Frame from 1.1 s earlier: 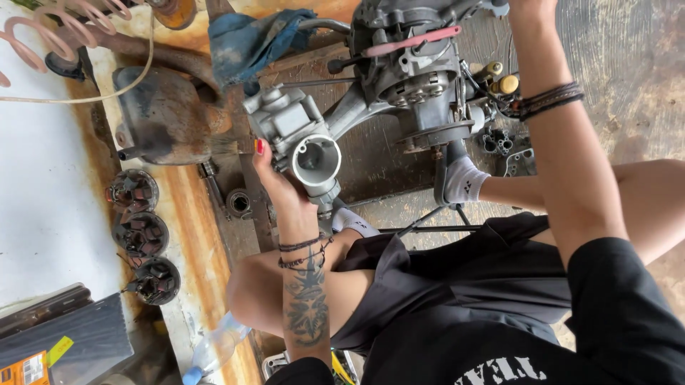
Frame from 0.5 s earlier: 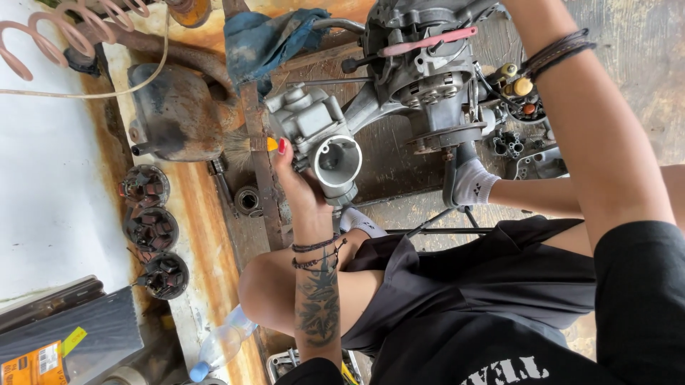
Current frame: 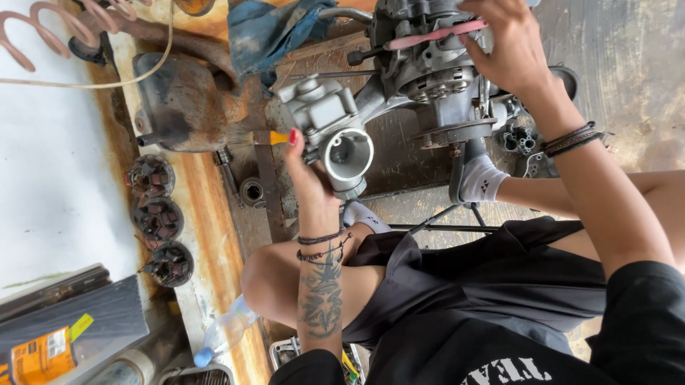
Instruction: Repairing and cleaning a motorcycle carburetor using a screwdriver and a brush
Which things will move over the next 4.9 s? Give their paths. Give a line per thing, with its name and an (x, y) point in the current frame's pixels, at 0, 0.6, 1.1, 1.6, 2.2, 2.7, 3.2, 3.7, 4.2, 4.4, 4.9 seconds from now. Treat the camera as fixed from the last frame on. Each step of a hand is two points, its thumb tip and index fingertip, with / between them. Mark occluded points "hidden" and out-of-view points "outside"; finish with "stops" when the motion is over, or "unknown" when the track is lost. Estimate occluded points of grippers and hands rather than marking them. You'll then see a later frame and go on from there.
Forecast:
silver metal carburetor: (330, 130) (341, 121) (350, 123) (353, 123) (366, 134) (351, 135) (338, 138) (355, 136) (337, 136) (337, 136) (356, 142)
pink-handled wire brush: (433, 35) (432, 121) (441, 131) (457, 133) (434, 151) (436, 160) (483, 116) (447, 161) (496, 139) (479, 163) (460, 152)
left hand: (298, 133)/(315, 110) (338, 119)/(327, 103) (359, 122)/(326, 97) (352, 126)/(333, 105) (378, 151)/(347, 103) (371, 148)/(327, 99) (334, 141)/(300, 118) (350, 145)/(317, 120) (326, 139)/(299, 125) (301, 133)/(316, 113) (332, 135)/(337, 125)
right hand: (468, 28)/(462, 9) (457, 104)/(461, 109) (451, 120)/(465, 125) (468, 136)/(494, 138) (435, 156)/(455, 162) (441, 163)/(452, 162) (485, 128)/(492, 131) (457, 165)/(474, 165) (502, 139)/(519, 146) (493, 167)/(505, 166) (473, 154)/(491, 144)

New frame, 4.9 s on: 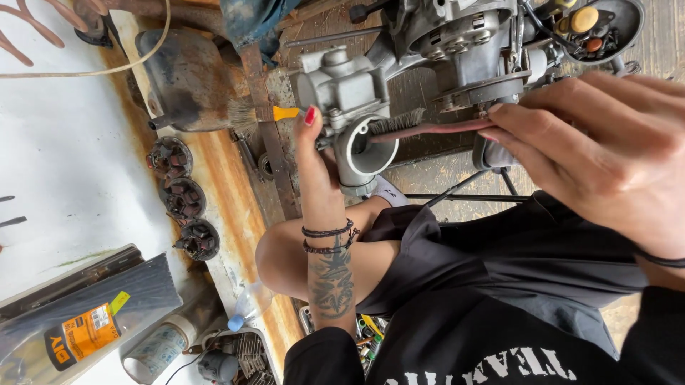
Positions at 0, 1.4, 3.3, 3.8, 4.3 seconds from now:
silver metal carburetor: (348, 115) (357, 128) (309, 122) (312, 130) (248, 148)
pink-handled wire brush: (455, 127) (454, 178) hidden outside outside
left hand: (317, 112)/(327, 97) (318, 118)/(353, 103) (281, 138)/(266, 105) (277, 139)/(267, 107) (201, 164)/(224, 97)
right hand: (477, 125)/(499, 111) (481, 183)/(502, 154) unknown

